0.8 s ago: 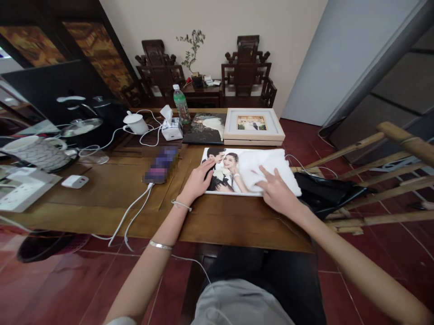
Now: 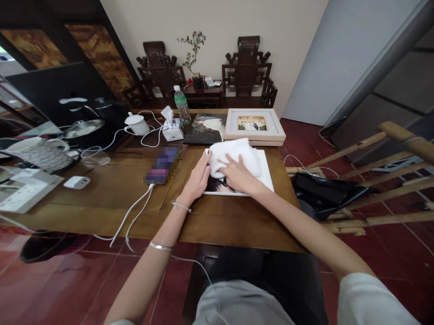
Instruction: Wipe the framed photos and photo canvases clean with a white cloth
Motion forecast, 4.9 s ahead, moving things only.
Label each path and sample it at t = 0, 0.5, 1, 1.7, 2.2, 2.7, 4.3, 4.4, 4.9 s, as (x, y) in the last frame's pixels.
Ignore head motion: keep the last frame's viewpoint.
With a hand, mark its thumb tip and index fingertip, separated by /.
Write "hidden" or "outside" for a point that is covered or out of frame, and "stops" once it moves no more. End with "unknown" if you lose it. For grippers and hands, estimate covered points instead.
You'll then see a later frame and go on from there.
white cloth: (234, 158) (259, 176) (259, 153) (250, 169) (241, 168) (269, 172) (280, 126) (285, 129) (269, 174)
wedding photo canvas with gold stand: (237, 175) (237, 175) (237, 175) (237, 175) (237, 175) (237, 175) (240, 142) (246, 142) (246, 153)
left hand: (210, 167)/(214, 153) (216, 172)/(220, 162) (216, 173)/(220, 164) (213, 172)/(219, 164) (213, 171)/(219, 162) (214, 171)/(219, 163) (216, 166)/(225, 172) (218, 171)/(222, 171) (211, 166)/(215, 163)
right hand: (229, 176)/(217, 173) (269, 199)/(248, 199) (260, 168)/(245, 162) (251, 188)/(235, 186) (237, 188)/(224, 184) (272, 191)/(254, 186) (252, 149)/(259, 142) (259, 146)/(269, 134) (274, 150)/(276, 140)

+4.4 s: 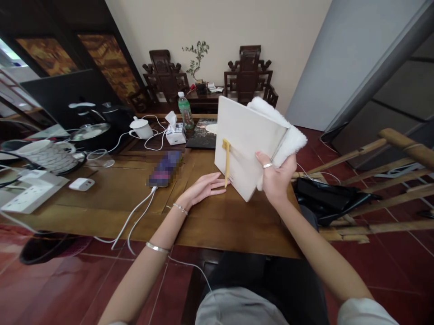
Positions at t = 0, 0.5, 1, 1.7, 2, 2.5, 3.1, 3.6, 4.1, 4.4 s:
white cloth: (285, 135) (270, 179) (317, 150) (272, 181) (270, 180) (269, 179) (271, 188) (263, 158) (273, 193) (266, 168)
wedding photo canvas with gold stand: (247, 147) (247, 158) (239, 173) (232, 179) (233, 175) stops
left hand: (219, 175)/(223, 175) (212, 169)/(217, 167) (205, 164)/(210, 167) (208, 167)/(210, 169) (213, 175)/(206, 166) (211, 176)/(205, 167) (215, 176)/(215, 167) stops
right hand: (260, 151)/(269, 140) (274, 155)/(276, 145) (321, 150)/(331, 144) (274, 202)/(261, 204) (271, 199)/(258, 200) (271, 199)/(257, 200) (272, 210)/(255, 209) (263, 171)/(247, 167) (276, 215)/(256, 213) (268, 181)/(251, 178)

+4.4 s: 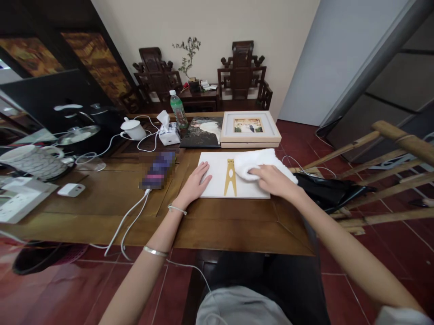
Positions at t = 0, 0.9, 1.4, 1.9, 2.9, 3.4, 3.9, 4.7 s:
white cloth: (262, 165) (270, 191) (260, 158) (270, 193) (241, 184) (237, 176) (235, 172) (238, 184)
right hand: (264, 178)/(247, 176) (278, 211)/(259, 211) (261, 175)/(246, 170) (276, 214)/(254, 213) (235, 203)/(220, 200) (227, 193)/(217, 189) (230, 187)/(216, 183) (230, 202)/(218, 202)

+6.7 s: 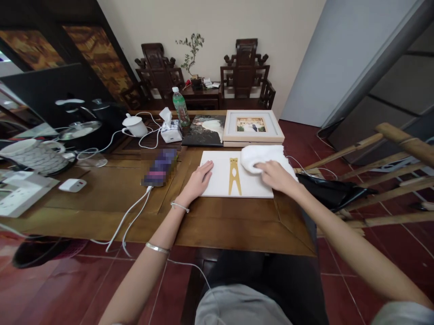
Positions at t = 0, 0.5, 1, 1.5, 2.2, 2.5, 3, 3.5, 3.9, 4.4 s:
white cloth: (266, 160) (266, 172) (265, 169) (264, 169) (270, 184) (268, 186) (260, 158) (268, 184) (246, 156) (240, 191)
right hand: (266, 173)/(252, 169) (267, 193)/(251, 189) (260, 188)/(248, 184) (259, 183)/(248, 179) (267, 198)/(253, 196) (268, 201)/(254, 199) (253, 167)/(245, 164) (266, 197)/(254, 197) (232, 162)/(225, 159) (234, 212)/(219, 207)

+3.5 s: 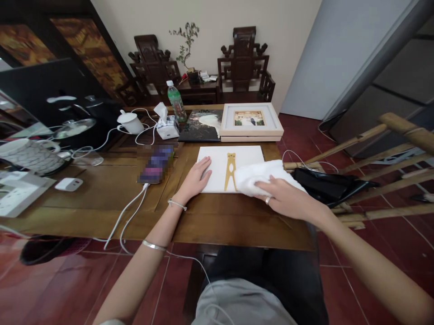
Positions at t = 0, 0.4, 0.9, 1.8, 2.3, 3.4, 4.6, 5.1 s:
white cloth: (267, 179) (244, 151) (238, 186) (239, 188) (234, 155) (235, 154) (219, 144) (268, 163)
right hand: (264, 193)/(252, 192) (229, 157)/(223, 155) (232, 207)/(217, 203) (227, 211)/(216, 207) (233, 171)/(217, 166) (225, 168)/(215, 163) (208, 152)/(206, 154) (271, 178)/(255, 176)

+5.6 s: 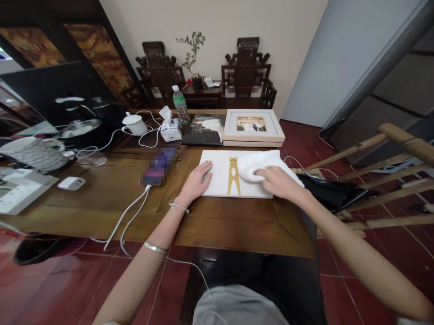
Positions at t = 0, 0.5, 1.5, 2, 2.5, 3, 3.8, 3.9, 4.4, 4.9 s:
white cloth: (267, 168) (264, 162) (265, 163) (269, 179) (264, 160) (270, 181) (271, 183) (274, 192) (254, 156) (247, 193)
right hand: (268, 180)/(253, 179) (265, 174)/(250, 173) (266, 177)/(250, 174) (275, 195)/(258, 193) (265, 175)/(250, 170) (275, 198)/(257, 197) (274, 200)/(256, 198) (279, 209)/(259, 209) (247, 168)/(234, 161) (235, 218)/(226, 215)

